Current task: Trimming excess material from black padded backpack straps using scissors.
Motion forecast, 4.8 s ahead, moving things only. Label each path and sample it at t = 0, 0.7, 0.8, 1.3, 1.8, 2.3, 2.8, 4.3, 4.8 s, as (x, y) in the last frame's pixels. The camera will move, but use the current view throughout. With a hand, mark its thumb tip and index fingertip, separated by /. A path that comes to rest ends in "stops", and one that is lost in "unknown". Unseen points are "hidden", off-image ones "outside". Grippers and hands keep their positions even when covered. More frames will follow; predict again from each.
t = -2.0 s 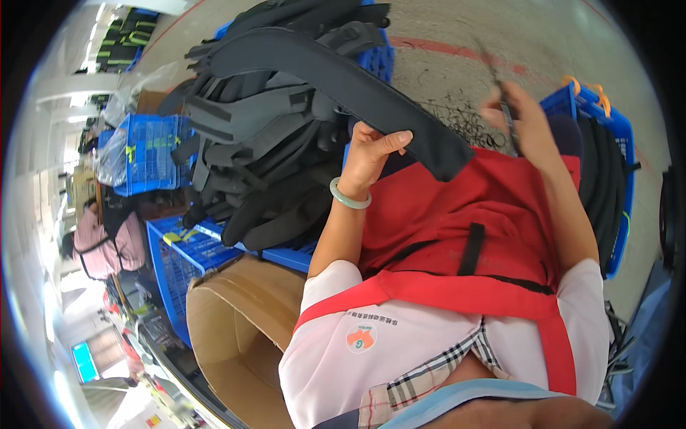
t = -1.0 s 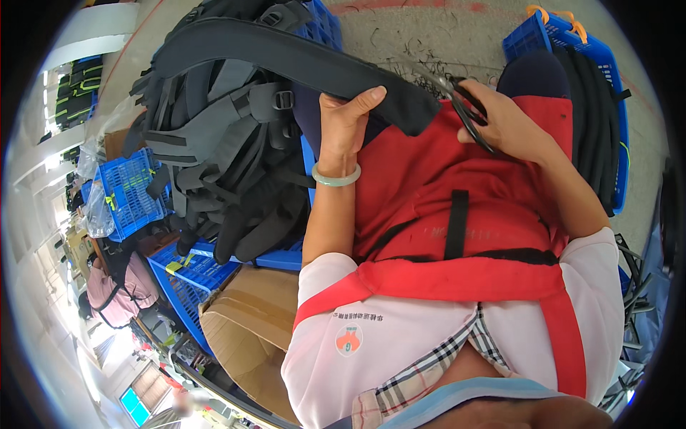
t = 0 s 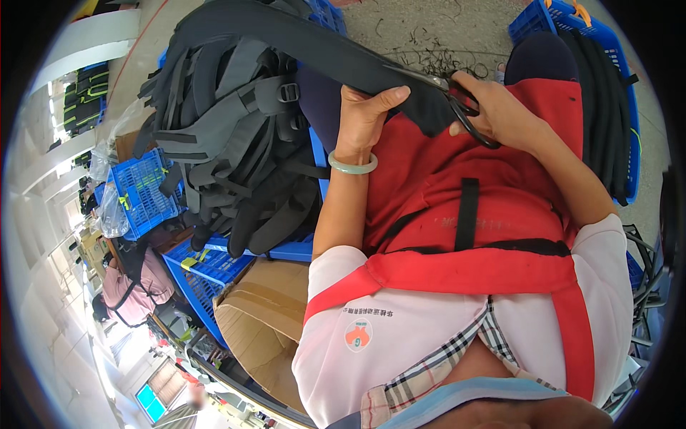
black padded backpack strap: (305, 36) (301, 34) (302, 33) (304, 29) (300, 29) (307, 36) (319, 49) (324, 48) (332, 50)
black-handled scissors: (446, 88) (443, 92) (445, 92) (437, 87) (434, 84) (429, 86) (426, 83) (432, 91) (432, 87)
left hand: (404, 89)/(397, 78) (404, 95)/(397, 79) (403, 95)/(397, 79) (384, 82)/(383, 70) (379, 79)/(377, 63) (369, 74)/(368, 60) (372, 74)/(364, 63) (365, 68)/(361, 60) (377, 74)/(372, 63)
right hand: (447, 126)/(455, 84) (447, 133)/(453, 95) (446, 126)/(453, 90) (444, 115)/(441, 80) (434, 118)/(444, 92) (447, 134)/(439, 88) (433, 134)/(434, 78) (425, 118)/(445, 100) (426, 114)/(442, 96)

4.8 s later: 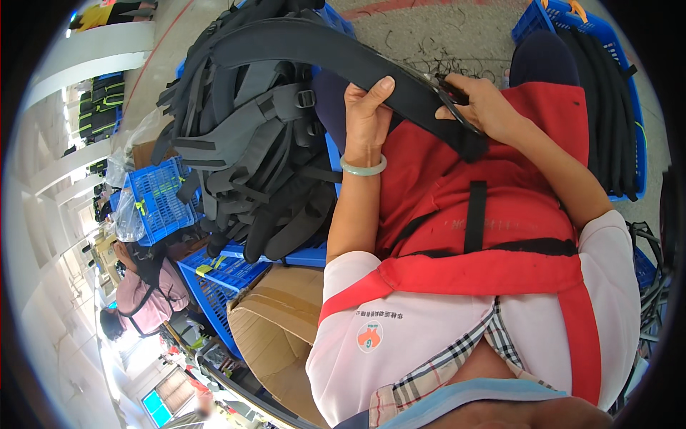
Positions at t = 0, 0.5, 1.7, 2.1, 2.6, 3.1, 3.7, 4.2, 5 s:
black padded backpack strap: (345, 58) (351, 54) (361, 60) (358, 57) (363, 61) (360, 56) (362, 58) (346, 20) (387, 57)
black-handled scissors: (439, 90) (436, 81) (437, 86) (437, 84) (435, 81) (431, 69) (433, 74) (435, 28) (444, 65)
left hand: (387, 79)/(383, 69) (384, 69)/(376, 60) (389, 74)/(386, 65) (368, 65)/(363, 56) (383, 70)/(378, 59) (381, 61)/(368, 48) (382, 64)/(369, 50) (352, 24)/(331, 14) (395, 62)/(384, 48)
right hand: (435, 116)/(449, 98) (437, 119)/(444, 79) (435, 120)/(444, 92) (434, 114)/(444, 89) (433, 113)/(440, 83) (427, 107)/(438, 69) (433, 109)/(443, 83) (433, 58)/(443, 33) (439, 95)/(448, 70)

